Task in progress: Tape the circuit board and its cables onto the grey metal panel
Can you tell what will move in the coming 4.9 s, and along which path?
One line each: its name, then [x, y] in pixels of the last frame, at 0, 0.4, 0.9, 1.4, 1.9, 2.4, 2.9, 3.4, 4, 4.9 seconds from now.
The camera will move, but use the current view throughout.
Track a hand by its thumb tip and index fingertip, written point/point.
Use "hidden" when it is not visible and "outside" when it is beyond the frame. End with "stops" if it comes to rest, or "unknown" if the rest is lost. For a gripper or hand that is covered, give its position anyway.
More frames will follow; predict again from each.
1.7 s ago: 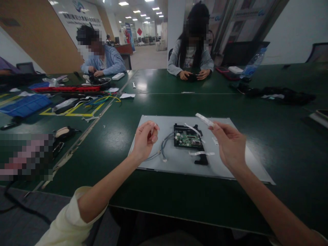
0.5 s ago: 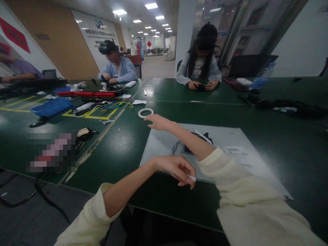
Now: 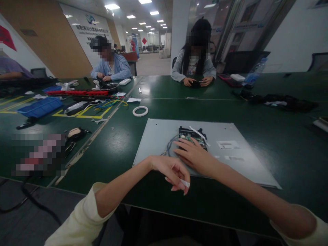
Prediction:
white tape strip: [185, 183] [184, 175] [183, 168] [182, 169] [183, 155] [186, 155] [185, 144] [186, 146] [180, 152] [176, 154]
left hand: [185, 189]/[186, 194] [184, 179]/[186, 184] [183, 157]/[186, 176] [183, 154]/[188, 178] [178, 136]/[193, 153] [178, 135]/[195, 144] [172, 130]/[189, 132] [180, 138]/[189, 133] [164, 123]/[165, 113] [169, 129]/[171, 147]
right hand: [183, 157]/[174, 153] [186, 158]/[177, 152] [200, 139]/[192, 131] [200, 134]/[192, 129] [197, 134]/[189, 130] [195, 132]/[188, 127] [192, 142]/[185, 148] [185, 151]/[181, 158] [186, 161]/[186, 173] [181, 161]/[183, 176]

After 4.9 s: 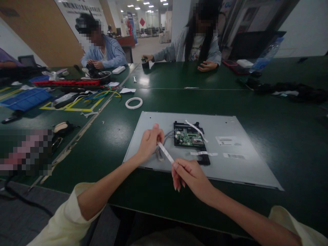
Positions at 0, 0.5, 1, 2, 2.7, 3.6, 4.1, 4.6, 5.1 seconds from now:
white tape strip: [167, 154] [169, 154] [169, 155] [165, 152] [172, 160] [171, 162] [171, 156] [169, 151] [167, 151]
left hand: [159, 125]/[162, 145] [166, 135]/[169, 158] [171, 137]/[168, 160] [178, 155]/[164, 162] [177, 148]/[172, 168] [164, 142]/[182, 159] [176, 149]/[184, 153] [171, 141]/[178, 147] [167, 140]/[180, 147]
right hand: [172, 163]/[174, 178] [173, 161]/[173, 174] [168, 164]/[167, 168] [170, 171]/[168, 157] [170, 171]/[171, 174] [172, 174]/[164, 194] [172, 162]/[162, 172] [173, 159]/[163, 175] [172, 160]/[161, 172]

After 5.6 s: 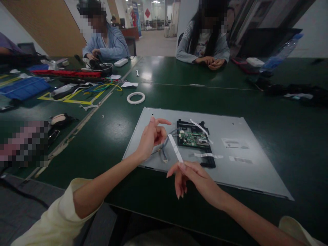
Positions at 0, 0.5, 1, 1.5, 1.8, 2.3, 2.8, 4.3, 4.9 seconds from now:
white tape strip: [176, 149] [173, 150] [172, 148] [178, 144] [172, 150] [146, 119] [168, 147] stops
left hand: [152, 116]/[170, 125] [177, 139]/[178, 155] [175, 135]/[179, 151] [141, 111]/[154, 116] [175, 136]/[183, 152] [136, 107]/[147, 117] [166, 125]/[172, 144] [167, 128]/[163, 141] [164, 125]/[160, 138]
right hand: [177, 162]/[168, 177] [177, 158]/[168, 175] [177, 157]/[172, 175] [183, 156]/[180, 173] [175, 161]/[169, 177] [172, 164]/[168, 185] [187, 146]/[165, 161] [173, 165]/[159, 168] [173, 162]/[167, 176]

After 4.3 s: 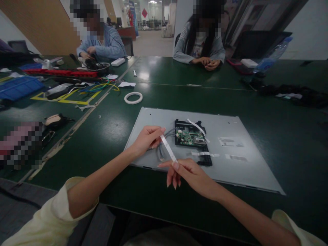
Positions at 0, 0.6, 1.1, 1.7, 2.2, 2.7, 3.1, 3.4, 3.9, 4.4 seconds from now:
white tape strip: [169, 148] [168, 146] [169, 146] [168, 150] [173, 154] [170, 148] [169, 151] [180, 149] [181, 143] [178, 147]
left hand: [165, 127]/[161, 141] [162, 125]/[158, 138] [163, 125]/[159, 138] [164, 126]/[157, 139] [170, 133]/[164, 147] [164, 129]/[164, 145] [154, 120]/[162, 127] [169, 133]/[172, 148] [176, 154]/[177, 156] [171, 160]/[172, 161]
right hand: [171, 164]/[157, 167] [171, 161]/[165, 175] [173, 159]/[170, 179] [181, 149]/[164, 165] [175, 157]/[172, 175] [175, 156]/[181, 178] [174, 159]/[179, 181] [176, 156]/[169, 170] [174, 157]/[169, 169] [175, 153]/[171, 172]

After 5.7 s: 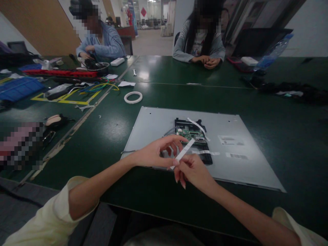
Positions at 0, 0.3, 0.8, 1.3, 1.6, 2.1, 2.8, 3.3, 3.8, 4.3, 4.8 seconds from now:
white tape strip: [183, 152] [187, 150] [184, 151] [179, 156] [179, 156] [188, 157] [189, 148] [185, 154] [180, 156] [175, 160] [175, 161]
left hand: [179, 166]/[188, 142] [179, 163]/[188, 146] [177, 164]/[185, 163] [178, 165]/[184, 160] [178, 150]/[184, 143] [181, 160]/[182, 157] [180, 154]/[179, 152] [178, 165]/[187, 135] [179, 165]/[191, 156] [181, 164]/[186, 164] [179, 166]/[185, 162]
right hand: [169, 162]/[171, 173] [172, 157]/[168, 171] [171, 160]/[174, 173] [172, 161]/[179, 174] [174, 156]/[176, 167] [171, 159]/[178, 166] [174, 151]/[173, 164] [172, 158]/[172, 172] [175, 156]/[171, 174] [171, 158]/[171, 175] [171, 160]/[176, 178]

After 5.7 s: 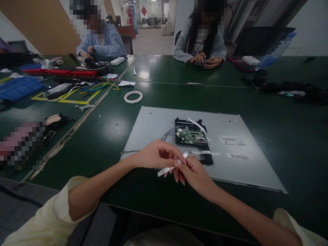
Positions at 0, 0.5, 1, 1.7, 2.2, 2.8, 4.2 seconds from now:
white tape strip: [173, 165] [171, 165] [175, 168] [172, 160] [173, 169] [169, 168] [170, 145]
left hand: [180, 166]/[185, 165] [178, 164]/[187, 155] [182, 170]/[191, 167] [178, 158]/[184, 154] [182, 170]/[188, 167] [180, 169]/[185, 163] [170, 137]/[170, 133]
right hand: [171, 161]/[173, 178] [172, 159]/[171, 177] [172, 162]/[175, 177] [174, 156]/[175, 178] [174, 161]/[177, 180] [174, 159]/[176, 177] [181, 155]/[176, 155]

